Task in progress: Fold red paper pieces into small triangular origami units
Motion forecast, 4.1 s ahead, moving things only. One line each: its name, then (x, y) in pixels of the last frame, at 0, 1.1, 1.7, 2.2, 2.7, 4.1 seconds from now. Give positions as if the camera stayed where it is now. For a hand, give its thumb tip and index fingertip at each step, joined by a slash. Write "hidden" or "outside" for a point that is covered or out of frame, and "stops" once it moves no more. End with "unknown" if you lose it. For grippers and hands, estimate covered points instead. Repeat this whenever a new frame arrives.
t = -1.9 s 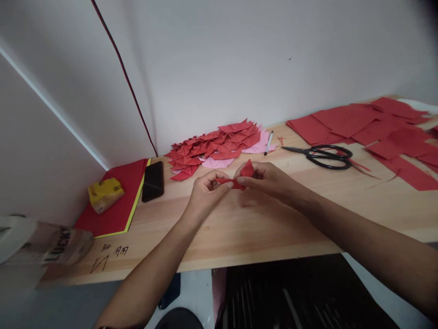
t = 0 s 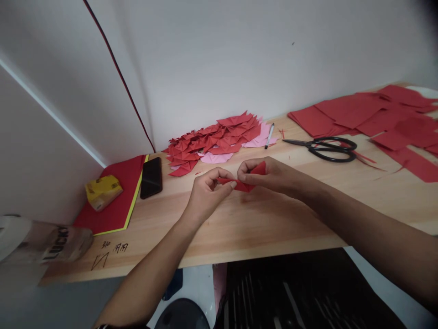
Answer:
folded red paper piece: (247, 180) (246, 183) (236, 173) (234, 177) (232, 174) (228, 173)
left hand: (237, 183)/(232, 182) (237, 182)/(234, 184) (227, 177)/(227, 180) (227, 178)/(228, 181) (232, 178)/(223, 168) (233, 176)/(227, 182)
right hand: (239, 178)/(244, 184) (235, 178)/(237, 185) (232, 187)/(233, 190) (232, 190)/(234, 196) (233, 186)/(237, 193) (229, 188)/(233, 191)

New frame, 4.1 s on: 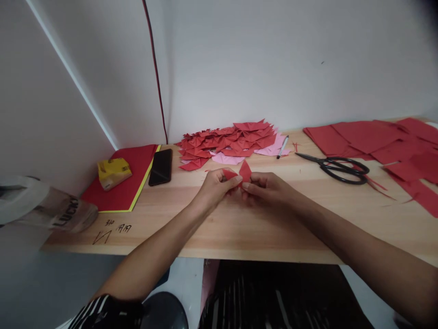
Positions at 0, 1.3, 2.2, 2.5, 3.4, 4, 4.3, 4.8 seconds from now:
folded red paper piece: (241, 174) (242, 170) (241, 171) (241, 173) (249, 177) (255, 181) (257, 181) (254, 178)
left hand: (246, 177)/(238, 182) (245, 178)/(244, 177) (240, 177)/(240, 177) (243, 183)/(243, 177) (246, 190)/(239, 198) (253, 191)/(245, 199) (256, 191)/(245, 199) (252, 190)/(246, 198)
right hand: (241, 188)/(242, 192) (242, 181)/(243, 187) (241, 181)/(239, 184) (244, 180)/(248, 184) (245, 186)/(244, 188) (243, 186)/(255, 194) (246, 180)/(259, 194) (245, 176)/(257, 191)

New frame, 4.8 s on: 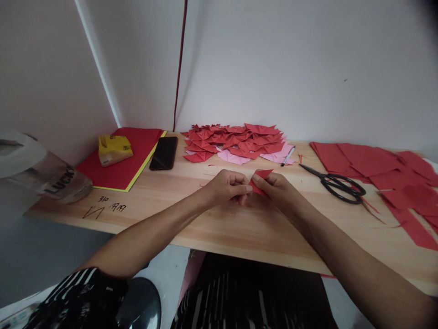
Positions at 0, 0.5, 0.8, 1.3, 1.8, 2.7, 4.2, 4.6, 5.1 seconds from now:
left hand: (257, 190)/(249, 197) (256, 187)/(250, 187) (251, 185)/(248, 188) (249, 185)/(247, 183) (253, 187)/(249, 184) (248, 185)/(246, 187) (248, 193)/(243, 199) stops

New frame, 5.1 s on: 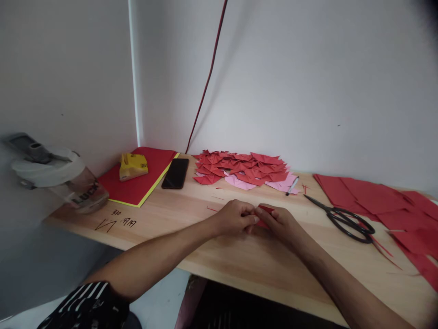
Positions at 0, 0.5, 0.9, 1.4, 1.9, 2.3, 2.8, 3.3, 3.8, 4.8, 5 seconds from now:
folded red paper piece: (264, 214) (259, 209) (265, 212) (266, 214) (257, 201) (258, 199) (263, 211) (264, 211) (263, 206) (259, 212) (258, 212)
left hand: (258, 221)/(252, 227) (252, 218)/(251, 222) (253, 222)/(252, 227) (253, 223)/(254, 228) (257, 209)/(250, 215) (256, 207)/(254, 212) (254, 201)/(263, 200) (255, 202)/(264, 200) (260, 207)/(261, 209) (253, 206)/(258, 217) (252, 206)/(257, 216)
right hand: (255, 209)/(265, 226) (256, 210)/(257, 221) (254, 212)/(266, 225) (253, 211)/(266, 225) (268, 197)/(269, 215) (262, 205)/(260, 206) (267, 206)/(263, 202) (271, 206)/(268, 204) (264, 207)/(264, 203) (264, 208)/(253, 203) (264, 208)/(253, 203)

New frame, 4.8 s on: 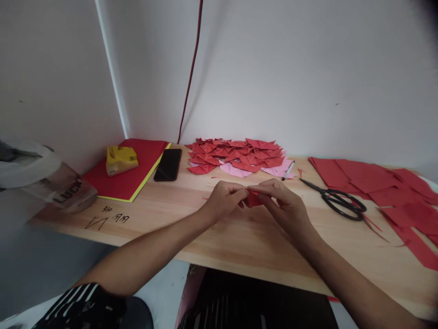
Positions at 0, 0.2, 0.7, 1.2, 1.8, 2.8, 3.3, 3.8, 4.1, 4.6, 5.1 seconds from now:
folded red paper piece: (255, 198) (254, 199) (256, 200) (257, 200) (253, 197) (253, 195) (256, 184) (258, 184) (262, 191) stops
left hand: (248, 194)/(254, 203) (248, 194)/(253, 203) (253, 193)/(256, 200) (256, 190)/(257, 203) (254, 195)/(257, 197) (250, 192)/(252, 194) (249, 185)/(247, 188) (251, 193)/(252, 196) (256, 202)/(262, 205) (261, 197)/(262, 196) (256, 195)/(259, 197)
right hand: (260, 194)/(249, 191) (260, 194)/(248, 191) (262, 193)/(252, 193) (258, 192)/(256, 193) (257, 194)/(259, 197) (260, 193)/(257, 193) (270, 192)/(270, 202) (258, 190)/(251, 196) (262, 189)/(262, 199) (266, 185)/(265, 199) (259, 188)/(263, 198)

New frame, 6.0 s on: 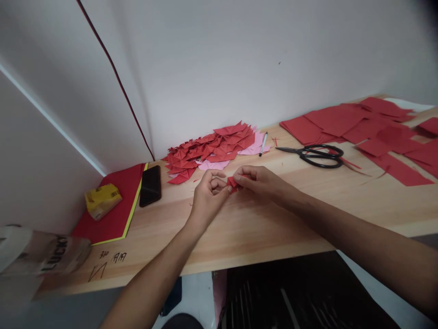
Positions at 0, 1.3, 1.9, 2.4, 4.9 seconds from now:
folded red paper piece: (232, 184) (227, 184) (225, 177) stops
left hand: (233, 187)/(224, 178) (232, 192)/(230, 178) (229, 187)/(224, 175) (231, 189)/(229, 168) (229, 186)/(223, 179)
right hand: (234, 178)/(238, 186) (234, 186)/(225, 175) (232, 188)/(229, 190) (231, 188)/(236, 184) (231, 186)/(234, 189)

